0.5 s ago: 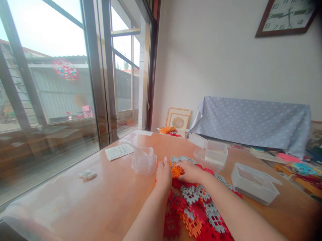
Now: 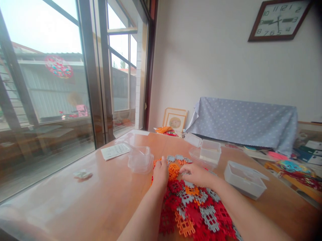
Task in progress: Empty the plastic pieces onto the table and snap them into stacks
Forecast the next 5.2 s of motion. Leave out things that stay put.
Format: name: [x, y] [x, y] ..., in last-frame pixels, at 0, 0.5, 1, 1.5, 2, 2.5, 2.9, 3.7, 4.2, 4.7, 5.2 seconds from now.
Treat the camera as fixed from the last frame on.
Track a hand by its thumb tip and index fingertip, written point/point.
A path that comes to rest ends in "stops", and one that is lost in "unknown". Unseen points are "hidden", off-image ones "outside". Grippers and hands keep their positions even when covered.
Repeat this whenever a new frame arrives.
pile of red, orange and grey plastic snap pieces: [187, 197] [181, 195] [185, 197] [193, 199] [191, 198] [192, 195] [189, 188] [195, 190] [190, 189] [185, 192] [186, 193]
left hand: [164, 157]/[167, 165] [166, 156]/[168, 164] [167, 157]/[169, 165] [206, 210]/[198, 180] [184, 180]/[183, 177] [174, 164]/[168, 159] [175, 165]/[170, 160] [221, 234]/[212, 186] [204, 205]/[205, 188] [187, 175]/[187, 172] [185, 173]/[180, 165]
right hand: [185, 178]/[179, 177] [177, 177]/[170, 169] [185, 177]/[180, 168] [210, 179]/[207, 176] [210, 205]/[204, 181] outside/[187, 208] [194, 207]/[189, 188] unknown

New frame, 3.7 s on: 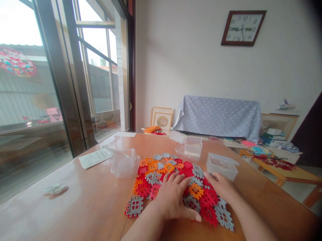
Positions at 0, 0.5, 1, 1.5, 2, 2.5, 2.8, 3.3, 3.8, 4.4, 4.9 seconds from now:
pile of red, orange and grey plastic snap pieces: [179, 186] [176, 186] [171, 189] [172, 190] [172, 187] [168, 187] [166, 187] [165, 186] [163, 187] [167, 191] [169, 191]
left hand: [201, 222]/[194, 179] [187, 198]/[188, 182] [172, 173]/[172, 169] [169, 171]/[165, 164] [176, 182]/[173, 174] [167, 169]/[165, 164] [161, 165]/[159, 160] [172, 169]/[171, 166] [171, 184]/[172, 180] [161, 168]/[159, 166] [159, 164]/[157, 163]

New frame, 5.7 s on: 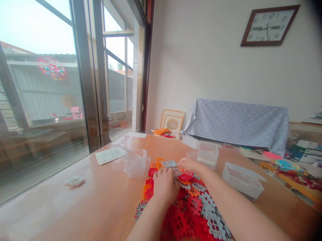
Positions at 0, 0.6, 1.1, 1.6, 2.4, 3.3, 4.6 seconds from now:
left hand: [175, 182]/[175, 178] [185, 179]/[178, 173] [186, 183]/[182, 179] [177, 167]/[177, 173] [163, 159]/[166, 163] [173, 173]/[172, 171] [201, 205]/[196, 183]
right hand: [176, 165]/[177, 165] [220, 195]/[213, 180] [210, 224]/[203, 190] [192, 194]/[185, 174] [195, 166]/[193, 162] [200, 172]/[197, 168] [205, 222]/[201, 198]

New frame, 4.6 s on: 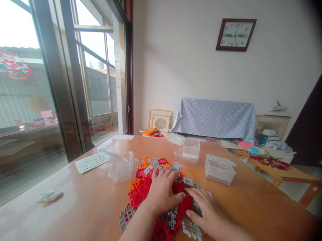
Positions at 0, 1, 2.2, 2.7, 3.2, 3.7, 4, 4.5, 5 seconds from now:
pile of red, orange and grey plastic snap pieces: [164, 196] [161, 199] [163, 195] [162, 193] [160, 189] [160, 192] [164, 198] [163, 198] [161, 194]
left hand: [185, 197]/[180, 177] [155, 171]/[158, 168] [165, 170]/[164, 168] [210, 240]/[203, 208] [205, 240]/[197, 213] [199, 221]/[196, 201] [182, 184]/[178, 172] [180, 182]/[176, 168] [181, 202]/[185, 188]
right hand: [190, 212]/[185, 191] [188, 187]/[186, 180] [194, 177]/[190, 175] [189, 192]/[188, 176] [189, 187]/[185, 184] [190, 186]/[186, 186] [193, 180]/[192, 184] [197, 202]/[189, 178] [201, 221]/[189, 184]

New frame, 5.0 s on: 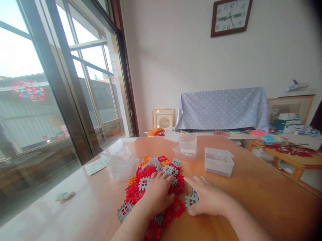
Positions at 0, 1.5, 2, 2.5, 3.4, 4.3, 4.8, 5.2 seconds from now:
left hand: [173, 196]/[178, 183] [157, 173]/[161, 172] [167, 181]/[171, 179] [160, 170]/[164, 167] [148, 164]/[150, 171] [156, 169]/[154, 165] [171, 178]/[168, 177] [163, 176]/[163, 172]
right hand: [194, 213]/[184, 178] [189, 203]/[193, 195] [181, 183]/[180, 173] unknown

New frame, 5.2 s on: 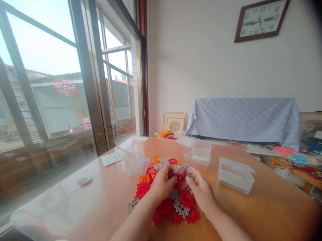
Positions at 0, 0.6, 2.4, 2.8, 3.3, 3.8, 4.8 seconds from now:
left hand: [174, 178]/[174, 174] [167, 168]/[165, 162] [166, 176]/[166, 170] [171, 181]/[169, 168] [163, 172]/[165, 171] [165, 173]/[167, 171] [175, 175]/[176, 172]
right hand: [188, 177]/[189, 168] [198, 174]/[196, 168] [186, 179]/[186, 171] [180, 174]/[179, 165] [188, 164]/[187, 161] [190, 170]/[192, 163] [210, 179]/[209, 174]

